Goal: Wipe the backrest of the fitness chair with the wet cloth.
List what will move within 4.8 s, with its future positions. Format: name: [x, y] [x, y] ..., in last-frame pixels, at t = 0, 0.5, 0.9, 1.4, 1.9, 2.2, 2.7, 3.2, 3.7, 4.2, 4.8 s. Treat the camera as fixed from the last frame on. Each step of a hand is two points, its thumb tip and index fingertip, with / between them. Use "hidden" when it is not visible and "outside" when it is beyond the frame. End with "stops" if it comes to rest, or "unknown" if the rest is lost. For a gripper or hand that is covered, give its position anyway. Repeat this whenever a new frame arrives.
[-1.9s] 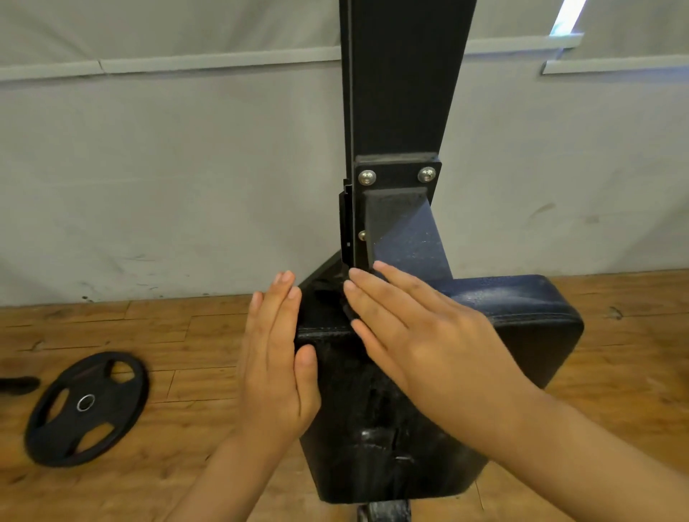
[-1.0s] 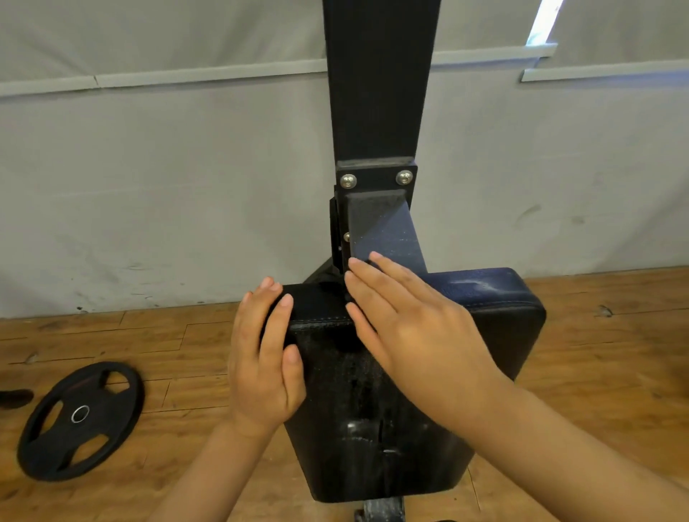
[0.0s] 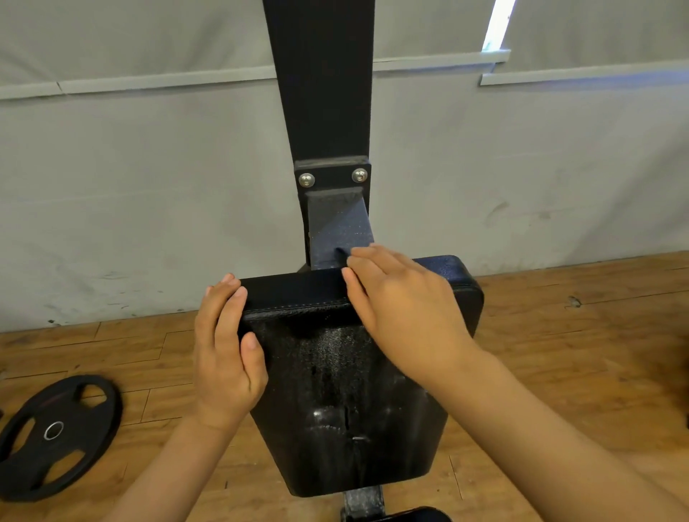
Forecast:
small black cloth with loop: [366, 269] [440, 270] [462, 290] [441, 295] [440, 275] [449, 326] [438, 343] [416, 332] [403, 341] [388, 308] [374, 319]
left hand: [247, 319]/[239, 284] [244, 321]/[240, 284] [246, 321]/[240, 283] [246, 321]/[241, 283] [269, 332]/[250, 288] [269, 338]/[244, 297] [268, 338]/[244, 298] [271, 340]/[245, 295] [287, 361]/[252, 312] [299, 379]/[250, 329] [294, 367]/[250, 326]
right hand: [350, 269]/[351, 264] [435, 252]/[425, 252] [460, 301]/[466, 266] [427, 307]/[433, 274] [423, 285]/[428, 251] [434, 333]/[435, 305] [406, 358]/[420, 317] [398, 341]/[398, 310] [374, 355]/[376, 313] [358, 318]/[364, 276] [346, 330]/[351, 290]

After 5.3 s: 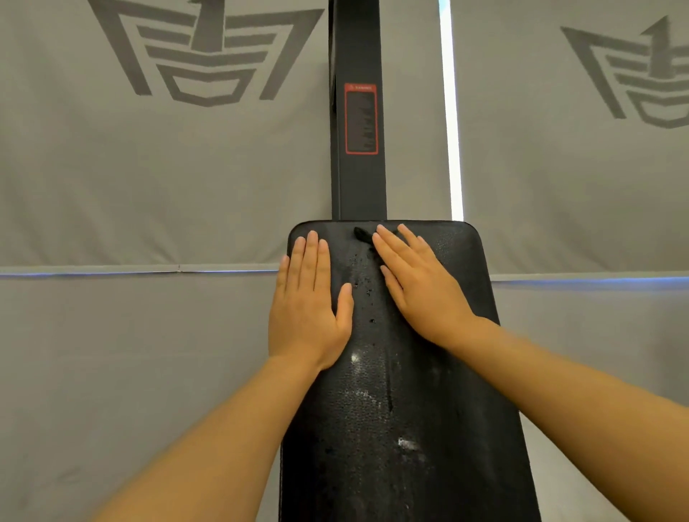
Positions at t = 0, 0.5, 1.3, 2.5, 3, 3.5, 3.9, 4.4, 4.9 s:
small black cloth with loop: [398, 256] [393, 273] [365, 219] [318, 248] [315, 236] [322, 286] [323, 324] [326, 314] [327, 315]
left hand: [346, 282]/[318, 238] [343, 283]/[318, 241] [324, 286]/[304, 245] [324, 295]/[281, 257] [331, 329]/[288, 256] [323, 351]/[298, 242] [309, 361]/[306, 238] [311, 377]/[304, 239] [313, 378]/[304, 238]
right hand: [381, 265]/[376, 236] [371, 291]/[368, 253] [347, 216]/[348, 188] [310, 259]/[301, 232] [305, 243]/[295, 216] [318, 302]/[300, 277] [327, 343]/[302, 317] [325, 336]/[304, 308] [330, 337]/[305, 305]

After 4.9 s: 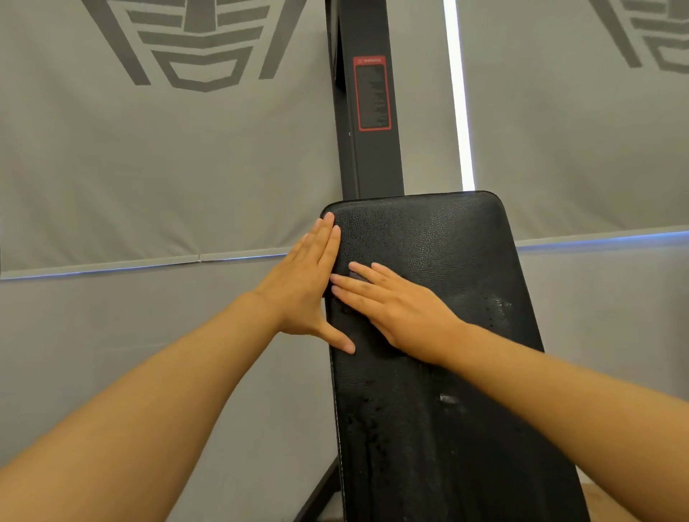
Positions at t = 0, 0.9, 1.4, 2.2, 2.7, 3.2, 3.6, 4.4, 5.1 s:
small black cloth with loop: [362, 291] [409, 276] [436, 276] [464, 309] [499, 296] [517, 275] [509, 339] [513, 346] [512, 353]
left hand: [359, 348]/[336, 219] [388, 341]/[339, 222] [405, 331]/[340, 222] [404, 326]/[356, 227] [401, 324]/[353, 225] [404, 313]/[351, 226] [409, 296]/[347, 230] [390, 282]/[353, 237] [382, 280]/[358, 241]
right hand: [366, 310]/[340, 283] [411, 293]/[388, 266] [438, 291]/[417, 264] [462, 329]/[444, 297] [491, 311]/[480, 277] [506, 286]/[499, 254] [506, 353]/[488, 316] [496, 361]/[491, 319] [496, 366]/[493, 328]

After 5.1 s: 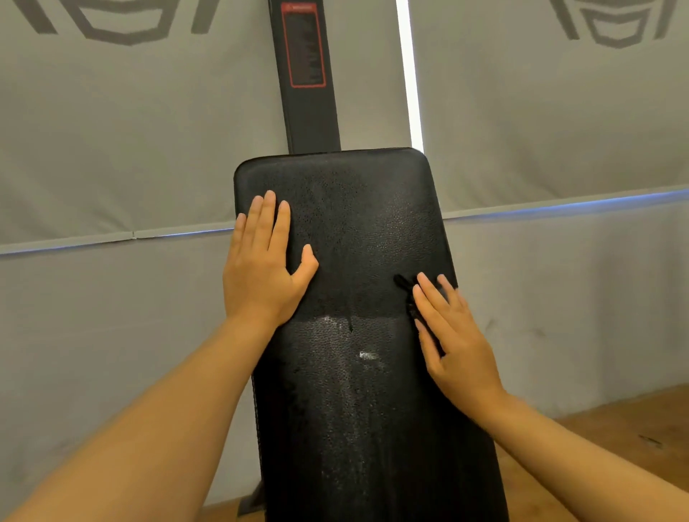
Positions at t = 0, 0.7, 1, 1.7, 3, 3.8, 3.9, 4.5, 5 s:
small black cloth with loop: [431, 307] [426, 274] [426, 342] [400, 274] [377, 279] [367, 296] [368, 336] [356, 310] [338, 290]
left hand: [302, 239]/[277, 198] [300, 240]/[277, 199] [299, 239]/[276, 198] [297, 240]/[276, 199] [298, 241]/[277, 201] [298, 241]/[279, 200] [299, 241]/[280, 200] [297, 244]/[280, 202] [285, 256]/[284, 208]
right hand: [415, 321]/[414, 284] [413, 280]/[413, 249] [414, 358]/[406, 323] [387, 288]/[380, 256] [368, 293]/[358, 259] [354, 317]/[348, 278] [357, 360]/[349, 319] [342, 330]/[336, 290] [329, 304]/[321, 269]

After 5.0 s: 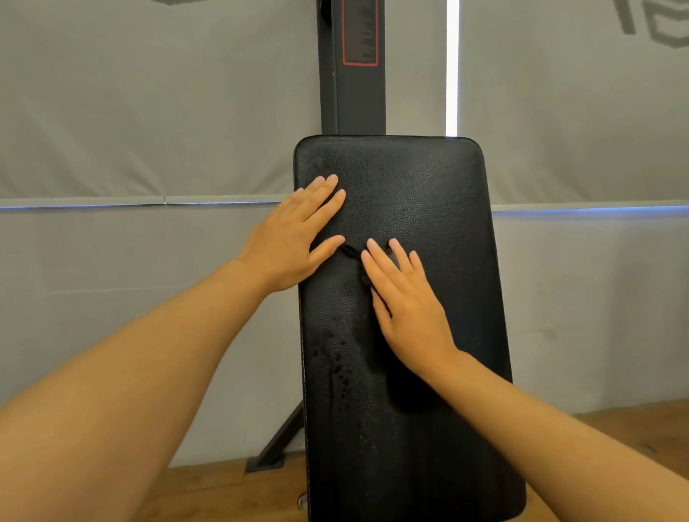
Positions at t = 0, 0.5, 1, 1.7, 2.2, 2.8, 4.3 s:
small black cloth with loop: [385, 271] [355, 287] [335, 317] [325, 299] [315, 318] [335, 327] [390, 394]
left hand: [340, 234]/[339, 188] [322, 229]/[335, 195] [320, 227]/[335, 191] [317, 223]/[333, 190] [318, 223]/[334, 190] [323, 228]/[336, 194] [365, 260]/[330, 191]
right hand: [377, 285]/[370, 250] [354, 305]/[334, 274] [341, 331]/[313, 304] [329, 312]/[302, 292] [318, 330]/[290, 310] [327, 345]/[312, 314] [391, 417]/[361, 386]

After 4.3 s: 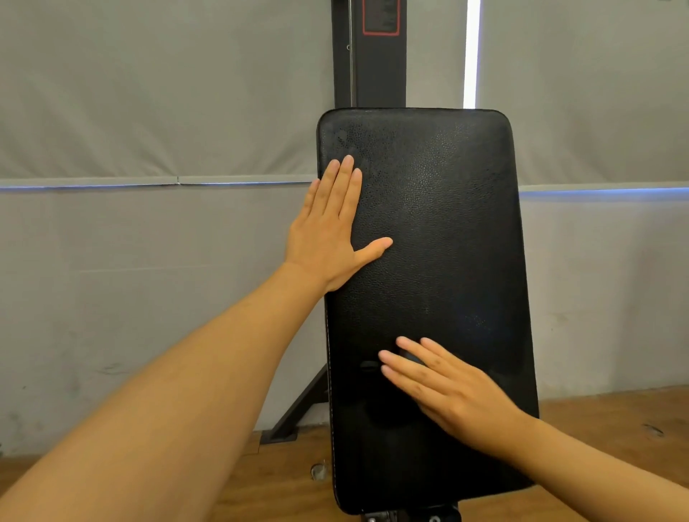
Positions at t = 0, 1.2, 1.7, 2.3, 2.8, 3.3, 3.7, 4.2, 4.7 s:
small black cloth with loop: [411, 368] [412, 356] [424, 342] [483, 336] [530, 339] [483, 368] [512, 370] [467, 367] [400, 379]
left hand: [390, 236]/[354, 167] [387, 235]/[352, 180] [403, 249]/[355, 181] [393, 241]/[348, 190] [389, 240]/[347, 195] [386, 238]/[347, 195] stops
right hand: [412, 390]/[383, 360] [415, 375]/[392, 346] [407, 359]/[402, 325] [462, 346]/[472, 312] [514, 346]/[528, 314] [462, 379]/[467, 346] [496, 382]/[500, 347] [459, 383]/[454, 349] [387, 394]/[381, 358]

